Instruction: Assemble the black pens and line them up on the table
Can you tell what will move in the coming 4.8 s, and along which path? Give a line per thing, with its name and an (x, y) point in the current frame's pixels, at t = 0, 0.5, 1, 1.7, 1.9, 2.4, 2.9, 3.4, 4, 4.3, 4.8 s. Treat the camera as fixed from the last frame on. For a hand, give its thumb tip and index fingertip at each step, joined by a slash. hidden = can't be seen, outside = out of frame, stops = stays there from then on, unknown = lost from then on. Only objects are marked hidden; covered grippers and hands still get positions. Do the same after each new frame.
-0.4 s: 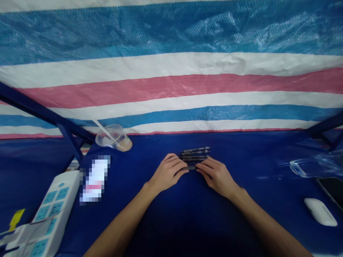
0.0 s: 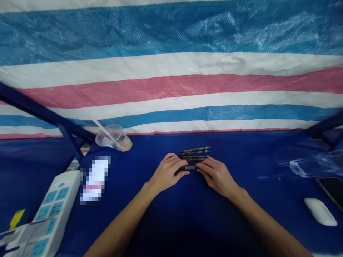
left hand: (189, 172)/(187, 167) (188, 170)/(189, 167) (188, 170)/(190, 166) (186, 167)/(188, 167) (184, 164)/(187, 164) (184, 164)/(186, 161) (189, 170)/(191, 168) stops

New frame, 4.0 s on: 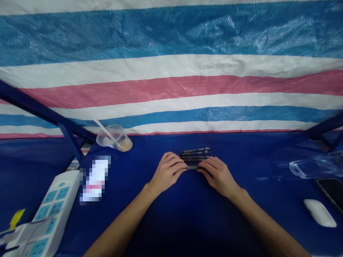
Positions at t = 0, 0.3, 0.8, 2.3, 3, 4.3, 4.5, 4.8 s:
black pen: (192, 167) (193, 167) (192, 168) (192, 169) (192, 169) (198, 157) (196, 151) (192, 145)
left hand: (187, 169)/(188, 168) (187, 168)/(188, 166) (189, 170)/(187, 168) (188, 170)/(189, 169) (187, 168)/(188, 169) (184, 159)/(183, 158) (184, 151)/(184, 149) (181, 145)/(182, 144)
right hand: (200, 169)/(197, 168) (201, 168)/(198, 168) (200, 169)/(198, 169) (199, 170)/(198, 170) (199, 170)/(200, 172) (216, 152)/(209, 151) (210, 149)/(207, 146) (205, 142)/(202, 142)

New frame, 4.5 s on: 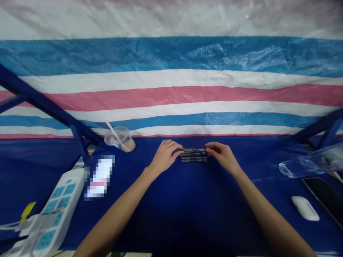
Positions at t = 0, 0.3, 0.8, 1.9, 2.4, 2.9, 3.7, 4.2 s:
black pen: (193, 160) (193, 160) (193, 160) (196, 164) (198, 166) (191, 162) stops
left hand: (183, 151)/(183, 150) (181, 146)/(181, 146) (185, 157)/(185, 154) (187, 165)/(187, 164) (189, 165)/(189, 164) (189, 164)/(190, 161) (188, 165)/(189, 163) (189, 165)/(188, 165)
right hand: (206, 149)/(205, 146) (202, 143)/(200, 144) (203, 146)/(200, 146) (202, 151)/(198, 151) (204, 148)/(199, 146) (198, 161)/(193, 160) (194, 164)/(192, 163) (194, 165)/(191, 164)

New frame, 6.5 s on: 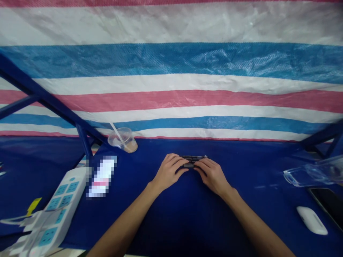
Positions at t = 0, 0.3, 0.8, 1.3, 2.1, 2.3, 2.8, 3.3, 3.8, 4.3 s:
left hand: (187, 168)/(189, 162) (186, 167)/(187, 163) (189, 170)/(188, 163) (187, 169)/(188, 165) (187, 169)/(188, 164) (184, 165)/(187, 166) (180, 160)/(182, 161) (188, 169)/(188, 168) stops
right hand: (196, 167)/(193, 166) (196, 167)/(193, 166) (196, 168)/(193, 166) (196, 168)/(193, 167) (196, 168)/(192, 166) (197, 168)/(191, 165) (203, 163)/(196, 160) (195, 169)/(192, 168) (196, 168)/(194, 167) (198, 166)/(196, 166)

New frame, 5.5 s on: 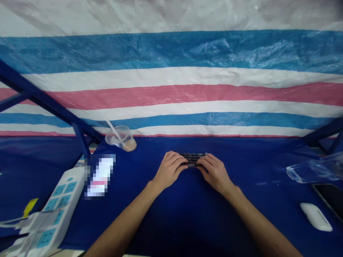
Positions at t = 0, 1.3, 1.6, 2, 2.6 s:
black pen: (192, 165) (197, 160) (198, 162) (199, 162) (195, 146)
left hand: (188, 166)/(189, 163) (183, 161)/(184, 161) (184, 162)/(185, 163) (184, 162)/(185, 163) (178, 156)/(178, 149)
right hand: (198, 165)/(195, 165) (216, 151)/(205, 162) (218, 154)/(208, 165) (219, 154)/(206, 164) (208, 149)/(205, 146)

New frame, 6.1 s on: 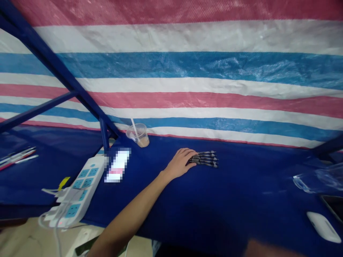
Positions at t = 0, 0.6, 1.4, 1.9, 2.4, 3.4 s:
left hand: (197, 164)/(199, 154) (196, 164)/(199, 153) (196, 163)/(198, 161) (196, 163)/(197, 161) (196, 163)/(192, 169) (195, 161)/(194, 163)

